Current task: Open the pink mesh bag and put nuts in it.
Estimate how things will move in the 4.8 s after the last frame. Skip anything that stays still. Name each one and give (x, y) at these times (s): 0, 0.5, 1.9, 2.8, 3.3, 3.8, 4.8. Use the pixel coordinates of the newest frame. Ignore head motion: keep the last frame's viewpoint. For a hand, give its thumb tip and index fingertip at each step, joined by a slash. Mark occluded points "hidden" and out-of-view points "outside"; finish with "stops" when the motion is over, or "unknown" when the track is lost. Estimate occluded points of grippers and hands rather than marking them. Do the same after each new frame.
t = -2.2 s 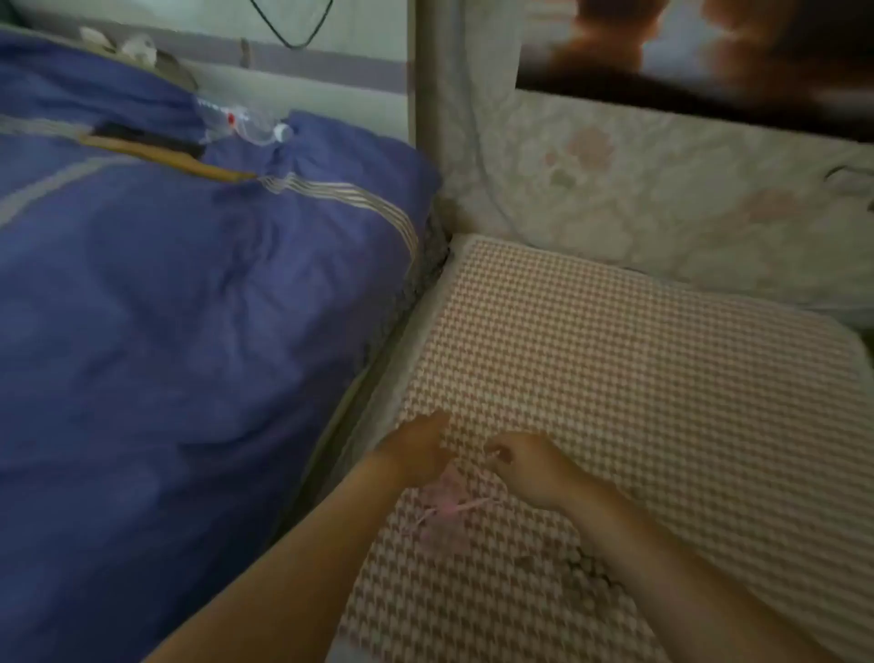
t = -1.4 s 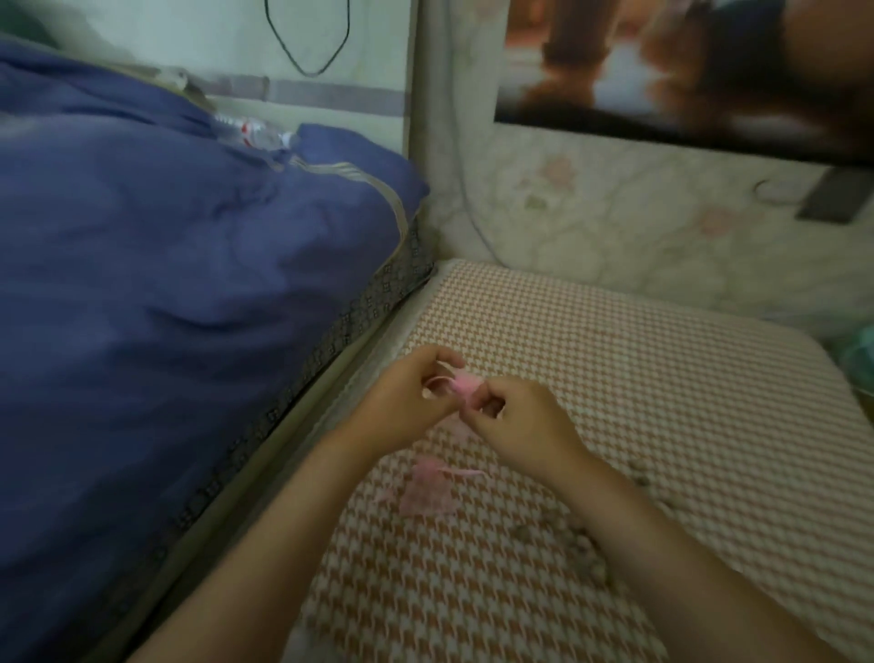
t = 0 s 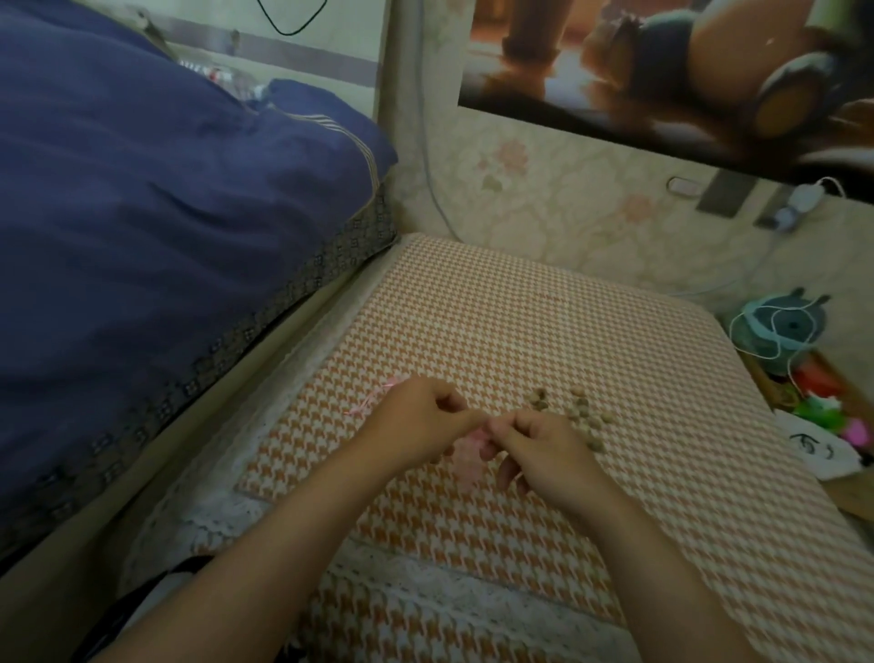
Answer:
pink mesh drawstring bag: (470, 457) (475, 467) (490, 524) (512, 543) (491, 518) (469, 477) (482, 429)
left hand: (487, 412)/(469, 424) (466, 427)/(467, 440) (508, 473)/(501, 482) (504, 499)/(500, 506) (477, 488)/(471, 496) (488, 418)/(463, 452) (459, 414)/(469, 424)
right hand: (493, 417)/(480, 440) (496, 444)/(501, 430) (513, 480)/(510, 495) (504, 506)/(525, 530) (500, 501)/(503, 493) (482, 484)/(476, 477) (501, 409)/(490, 404)

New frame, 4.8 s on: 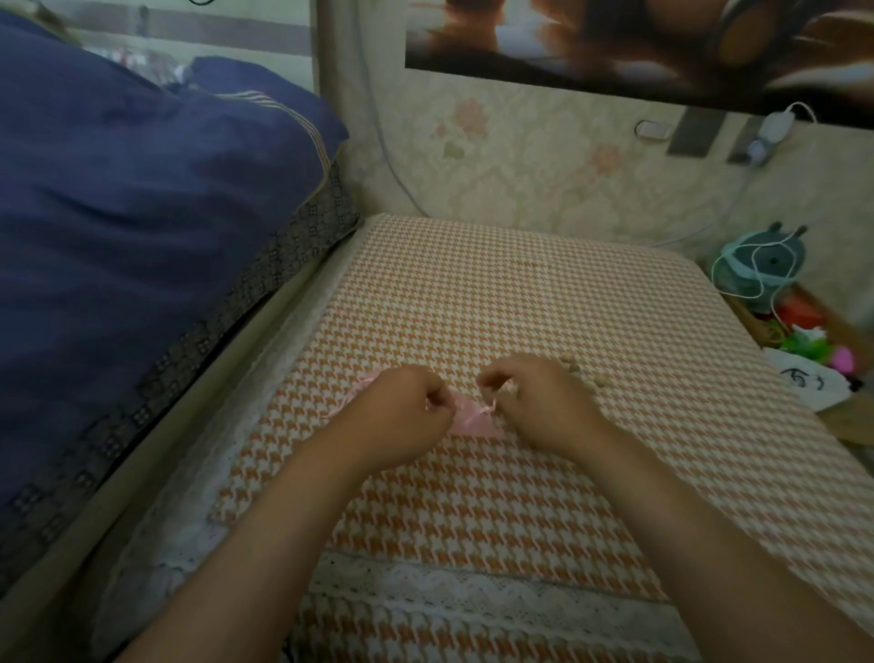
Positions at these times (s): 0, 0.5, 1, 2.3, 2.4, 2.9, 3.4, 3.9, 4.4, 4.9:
pink mesh drawstring bag: (471, 416) (484, 429) (480, 431) (481, 426) (483, 425) (547, 437) (573, 456) (567, 453) (574, 457) (565, 451)
left hand: (444, 403)/(456, 412) (465, 402)/(468, 406) (471, 396)/(481, 398) (475, 398)/(487, 393) (474, 399)/(486, 393) (502, 382)/(515, 379) (515, 423)/(522, 424) (533, 384)/(530, 379) (590, 414)/(584, 415) (572, 394)/(543, 419)
right hand: (490, 390)/(477, 386) (463, 399)/(461, 388) (498, 406)/(482, 409) (474, 388)/(473, 381) (479, 386)/(474, 384) (561, 399)/(591, 436) (589, 413)/(605, 447) (580, 405)/(596, 439) (600, 418)/(617, 454) (585, 420)/(582, 426)

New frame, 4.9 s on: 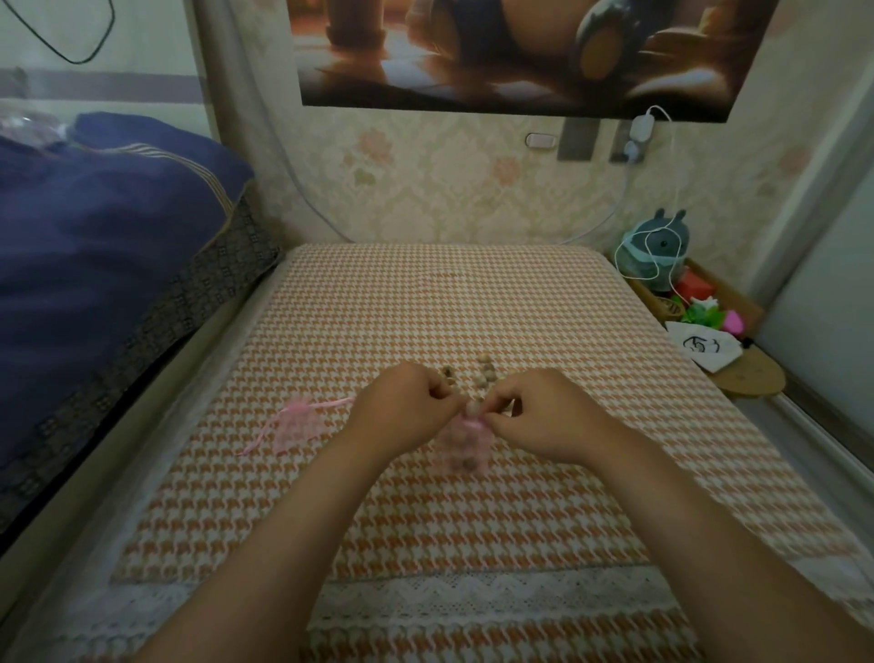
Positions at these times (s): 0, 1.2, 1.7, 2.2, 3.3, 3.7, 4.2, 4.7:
pink mesh drawstring bag: (464, 446) (417, 436) (425, 440) (463, 426) (479, 435) stops
left hand: (465, 391)/(442, 419) (405, 406)/(418, 397) (415, 408)/(430, 400) (427, 385)/(440, 382) (481, 402)/(482, 399) (475, 401)/(471, 406) (433, 415)/(453, 408) (460, 375)/(455, 368)
right hand: (479, 413)/(478, 420) (453, 423)/(448, 420) (417, 406)/(418, 402) (482, 398)/(503, 421) (489, 399)/(499, 421) (488, 396)/(491, 414) (488, 395)/(504, 417) (487, 401)/(480, 405)

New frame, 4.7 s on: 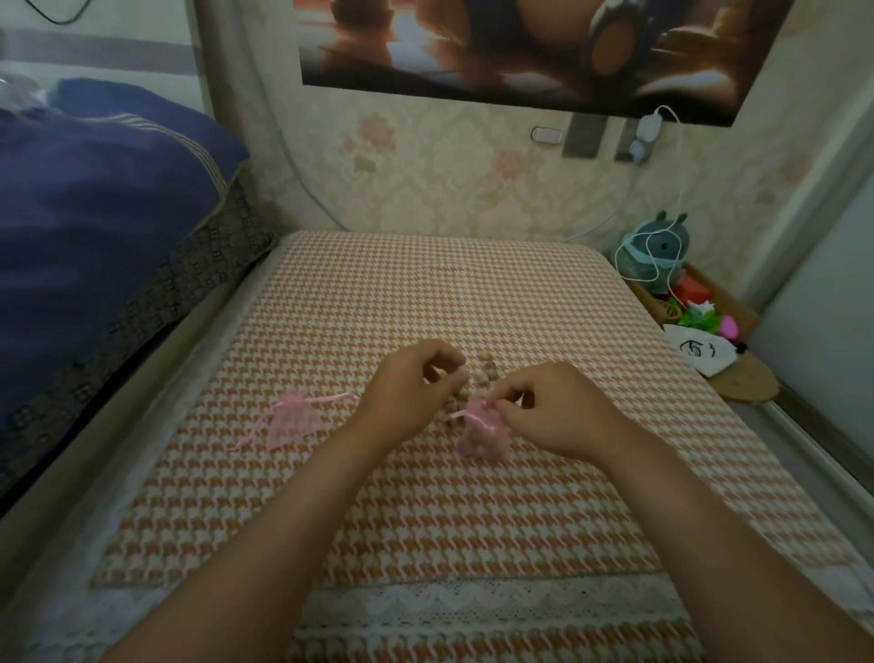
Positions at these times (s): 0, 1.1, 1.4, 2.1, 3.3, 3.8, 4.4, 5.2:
pink mesh drawstring bag: (482, 431) (455, 426) (428, 426) (423, 425) (432, 418) (430, 418) (425, 417) (493, 421)
left hand: (466, 373)/(462, 366) (452, 394)/(451, 399) (426, 406)/(430, 390) (428, 410)/(434, 395) (429, 393)/(433, 387) (428, 397)/(435, 382) (419, 398)/(431, 383) (451, 408)/(464, 404)
right hand: (494, 401)/(486, 405) (487, 387)/(478, 375) (480, 425)/(466, 420) (422, 393)/(419, 382) (448, 410)/(442, 401) (452, 365)/(445, 355) (431, 381)/(418, 381) (512, 403)/(496, 402)

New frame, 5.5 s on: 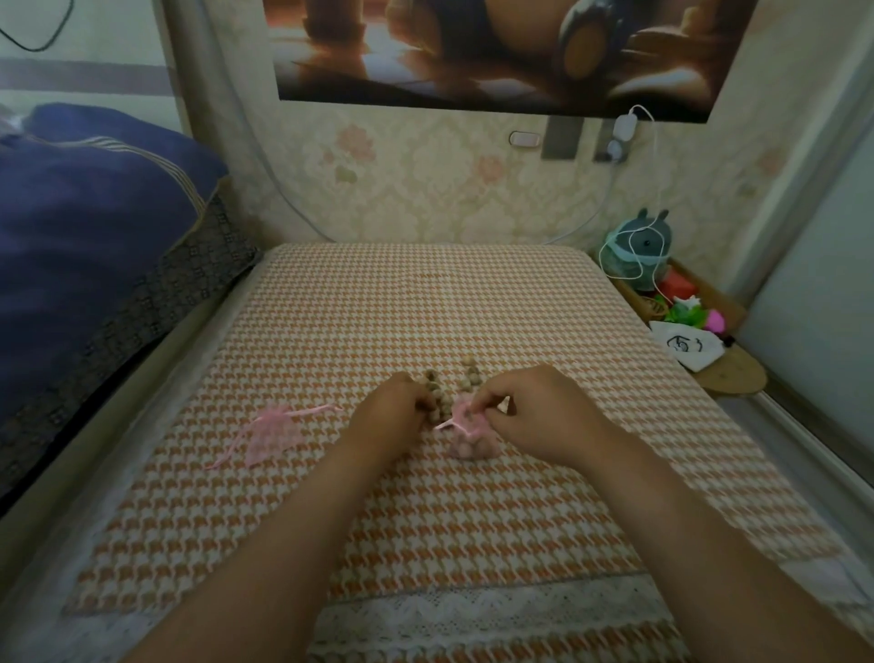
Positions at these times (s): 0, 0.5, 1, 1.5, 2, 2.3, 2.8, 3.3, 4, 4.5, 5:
pink mesh drawstring bag: (471, 429) (473, 427) (476, 426) (472, 425) (474, 427) (477, 430) (456, 418) (422, 426) (417, 428) (419, 420) (421, 421)
left hand: (424, 412)/(434, 411) (457, 368)/(463, 359) (468, 380)/(472, 375) (440, 428)/(448, 419) (478, 380)/(477, 370) (486, 396)/(487, 394) (448, 387)/(451, 406) (410, 400)/(423, 403) (405, 396)/(423, 388) (405, 387)/(419, 388) (410, 386)/(422, 384)
right hand: (484, 408)/(467, 412) (491, 403)/(474, 402) (494, 402)/(480, 403) (498, 405)/(483, 403) (493, 405)/(481, 403) (495, 407)/(487, 409) (493, 397)/(484, 385) (474, 419)/(461, 409) (406, 396)/(401, 384) (456, 409)/(450, 408) (457, 423)/(456, 422)

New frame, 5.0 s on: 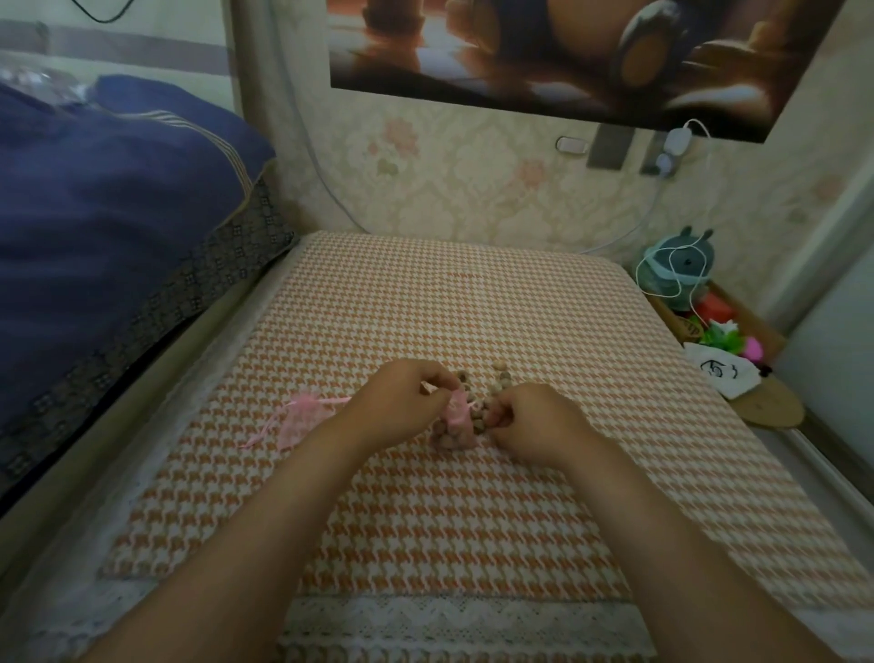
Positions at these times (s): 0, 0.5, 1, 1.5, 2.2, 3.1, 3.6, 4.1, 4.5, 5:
pink mesh drawstring bag: (456, 421) (452, 424) (454, 422) (509, 428) (515, 431) (518, 430) (519, 429) (520, 432) (525, 435) (477, 412)
left hand: (448, 385)/(459, 384) (440, 386)/(461, 383) (446, 384)/(462, 376) (452, 412)/(476, 408) (512, 376)/(512, 371) (483, 407)/(494, 409) (492, 422)/(498, 411) (527, 384)/(525, 380) (530, 399)/(531, 377) (495, 442)/(486, 393)
right hand: (489, 427)/(489, 425) (448, 388)/(448, 384) (472, 411)/(467, 410) (533, 418)/(523, 418) (539, 417)/(530, 418) (544, 416)/(534, 416) (541, 415)/(530, 412) (541, 414)/(533, 415) (544, 417)/(537, 422) (502, 411)/(497, 412)

